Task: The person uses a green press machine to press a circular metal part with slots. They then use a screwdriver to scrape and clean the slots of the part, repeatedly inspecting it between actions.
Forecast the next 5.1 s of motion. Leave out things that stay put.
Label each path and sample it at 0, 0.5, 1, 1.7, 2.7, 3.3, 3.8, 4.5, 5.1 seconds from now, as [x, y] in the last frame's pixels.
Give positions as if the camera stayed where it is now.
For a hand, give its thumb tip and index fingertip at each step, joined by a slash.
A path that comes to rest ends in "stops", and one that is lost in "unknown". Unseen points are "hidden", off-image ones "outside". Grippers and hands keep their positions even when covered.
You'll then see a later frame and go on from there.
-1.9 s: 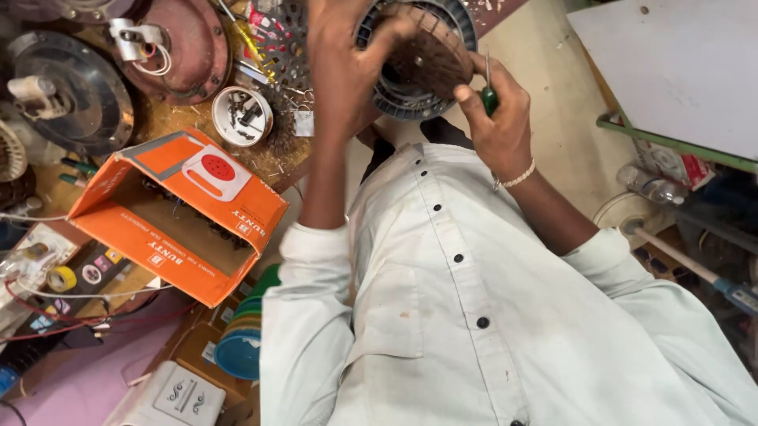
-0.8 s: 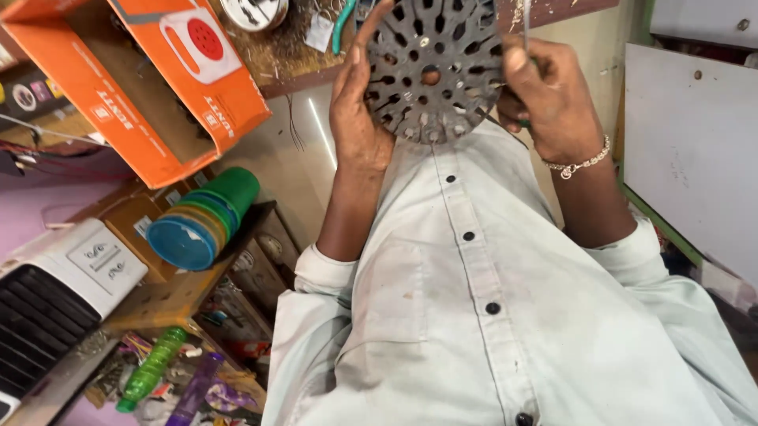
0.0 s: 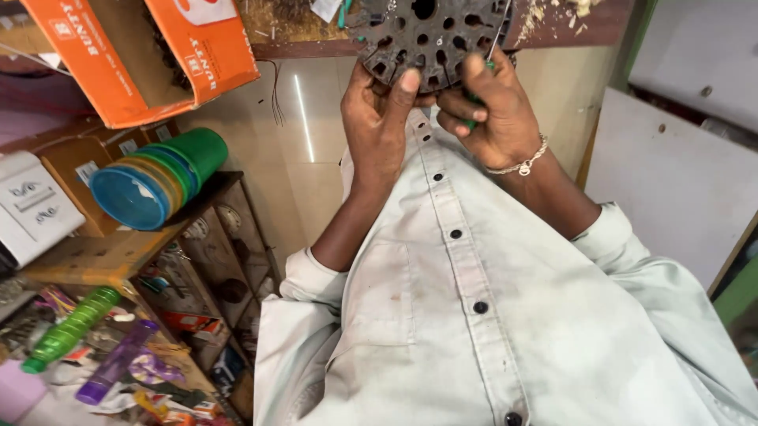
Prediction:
round slotted metal stator core: [426, 17] [434, 41] [422, 57] [428, 119] outside outside outside outside outside
green-handled screwdriver: [487, 69] [509, 28] [511, 43] hidden [531, 58] [551, 38] [527, 37] [512, 25] [502, 3]
left hand: [411, 76]/[406, 52] [404, 104]/[402, 77] [350, 111]/[347, 33] [434, 150]/[414, 101] [460, 7]/outside [474, 17]/outside [474, 17]/outside outside outside
right hand: [483, 52]/[467, 51] [496, 12]/[495, 47] [478, 58]/[462, 34] [439, 91]/[441, 82] [550, 41]/[533, 36] [548, 33]/[538, 24] [515, 33]/[526, 15] [501, 28]/outside [497, 22]/outside

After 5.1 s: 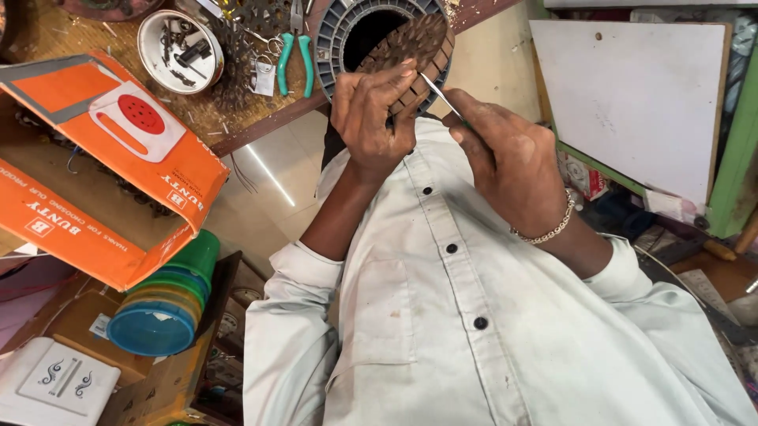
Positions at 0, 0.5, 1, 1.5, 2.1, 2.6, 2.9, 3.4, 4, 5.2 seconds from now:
round slotted metal stator core: [409, 62] [407, 63] [413, 62] [422, 57] [429, 57] [436, 52] [431, 55] [443, 63] [450, 68] [447, 74]
green-handled screwdriver: [454, 110] [444, 93] [447, 101] [455, 108] [462, 118] [449, 116] [448, 113] [456, 116] [464, 109] [555, 115]
left hand: [420, 85]/[408, 76] [417, 84]/[406, 72] [414, 81]/[406, 67] [414, 76]/[404, 59] [419, 81]/[413, 57] [423, 75]/[415, 47] [419, 76]/[411, 48] [424, 81]/[427, 54] [430, 91]/[434, 62] [447, 84]/[444, 52]
right hand: [455, 126]/[452, 87] [451, 117]/[447, 81] [451, 114]/[446, 76] [454, 124]/[455, 82] [450, 127]/[454, 89] [449, 124]/[432, 88] [449, 126]/[426, 97] [458, 124]/[435, 103] [461, 126]/[460, 93] [570, 120]/[527, 106]

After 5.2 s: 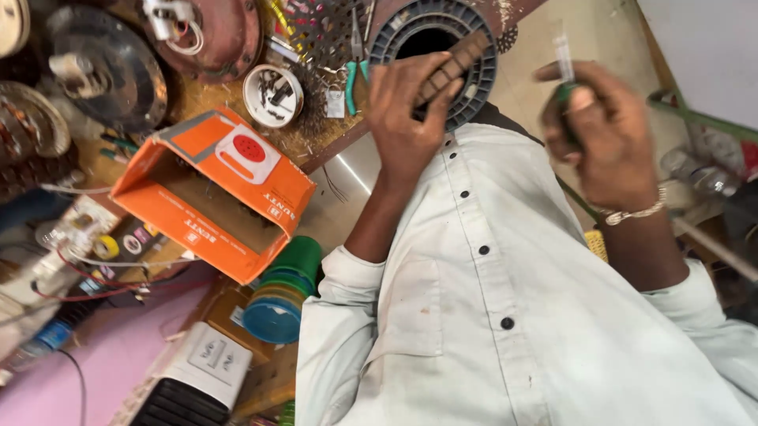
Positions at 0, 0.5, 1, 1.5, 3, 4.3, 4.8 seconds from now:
round slotted metal stator core: [450, 71] [441, 67] [439, 61] [425, 81] [407, 96] [394, 58] [399, 55]
green-handled screwdriver: [567, 89] outside hidden hidden hidden hidden hidden
flat steel blade: hidden hidden hidden hidden [455, 89] [443, 69] [440, 71]
left hand: [454, 80]/[441, 53] [440, 92]/[433, 65] [443, 88]/[435, 62] [432, 86]/[415, 68] [415, 95]/[401, 78] [390, 88]/[396, 45] [389, 85]/[399, 40]
right hand: [578, 92]/[541, 85] [497, 1]/outside [471, 17]/outside outside [466, 87]/[486, 80] [443, 65]/[466, 65] [454, 66]/[481, 59]

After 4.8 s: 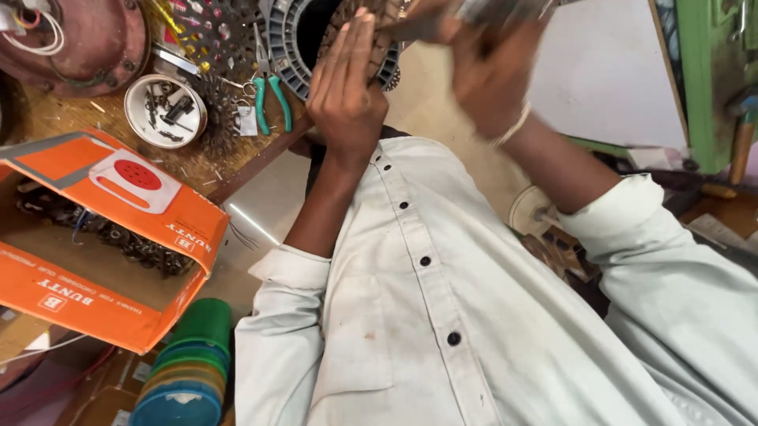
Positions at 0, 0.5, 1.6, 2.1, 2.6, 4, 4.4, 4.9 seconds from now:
round slotted metal stator core: [361, 35] [364, 41] [364, 56] [395, 70] [404, 65] [393, 52] [391, 48] [383, 54]
green-handled screwdriver: hidden hidden [416, 34] [438, 54] [453, 37] hidden hidden outside
flat steel blade: [432, 24] [427, 20] hidden hidden hidden [518, 30] [424, 38] [424, 40]
left hand: [349, 70]/[365, 16] [354, 68]/[367, 17] [364, 69]/[351, 54] [389, 80]/[374, 67] [404, 84]/[383, 69] [387, 67]/[380, 53] [380, 62]/[372, 39] [382, 68]/[373, 43]
right hand: [447, 18]/[476, 8] [449, 35]/[485, 9] [391, 55]/[409, 41] [402, 65]/[401, 42] [420, 69]/[412, 33] outside outside/[488, 20] [602, 5]/[494, 9]

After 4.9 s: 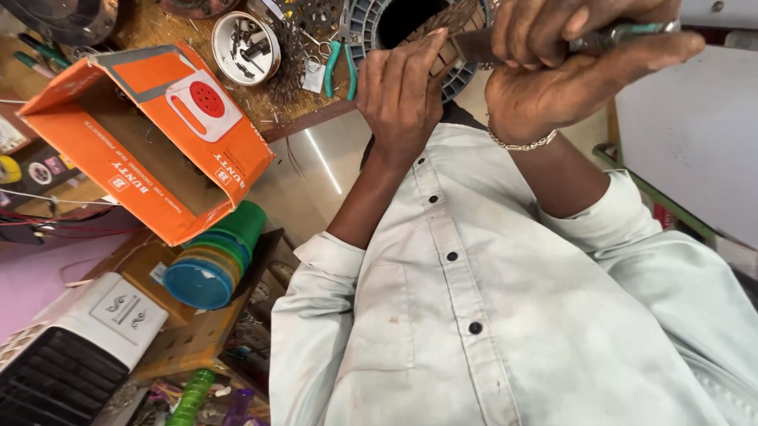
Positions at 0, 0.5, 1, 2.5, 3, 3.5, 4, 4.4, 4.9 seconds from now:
round slotted metal stator core: [448, 41] [450, 48] [429, 44] [441, 43] [357, 72] [325, 101] [370, 135] [392, 126] [332, 130]
green-handled screwdriver: [618, 34] [602, 57] hidden [639, 34] [559, 51] [488, 66] [423, 81] stops
flat steel blade: [486, 45] [479, 53] [488, 44] [484, 54] outside [480, 13] [476, 52] stops
left hand: [443, 55]/[439, 28] [428, 62]/[436, 22] [414, 66]/[433, 28] [429, 67]/[436, 30] [346, 78]/[316, 54] [260, 121]/[259, 93] [314, 179]/[325, 126] [309, 226]/[310, 138] [309, 187]/[294, 133]
right hand: [684, 66]/[566, 35] [584, 37]/[535, 47] outside [596, 36]/[540, 27] outside outside [396, 134]/[409, 104] [407, 157]/[412, 147] [440, 156]/[418, 62]

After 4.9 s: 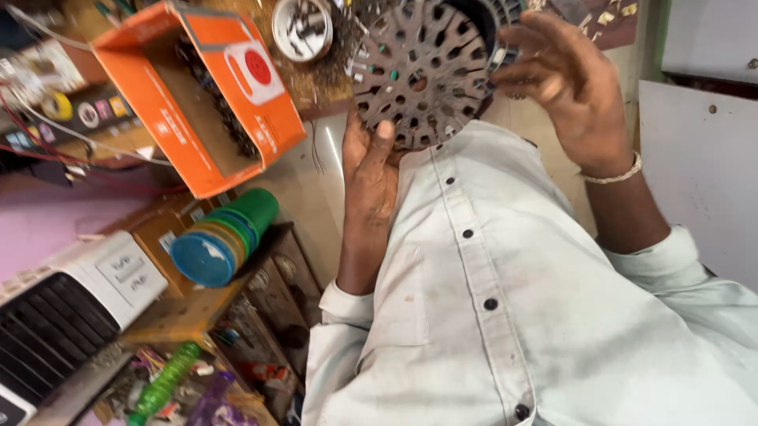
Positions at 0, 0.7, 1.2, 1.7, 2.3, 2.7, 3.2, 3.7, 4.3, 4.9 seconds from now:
round slotted metal stator core: [419, 78] [460, 88] [436, 121] [428, 129] [440, 129] [447, 120] [450, 130] [448, 113] [438, 115] [438, 94]
left hand: [390, 122]/[378, 82] [415, 143]/[396, 85] [402, 131]/[387, 77] [380, 166]/[383, 124] [426, 137]/[430, 113] [396, 144]/[407, 111] [434, 150]/[422, 118] [419, 109]/[414, 92] [385, 85]/[393, 75] [352, 84]/[383, 80]
right hand: [539, 85]/[526, 12] [495, 139]/[489, 71] [476, 149]/[475, 123] [492, 139]/[464, 103] [455, 148]/[454, 106] [500, 126]/[472, 92] [499, 153]/[468, 104] [485, 82]/[473, 82] [498, 50]/[459, 44] [471, 97]/[469, 82]

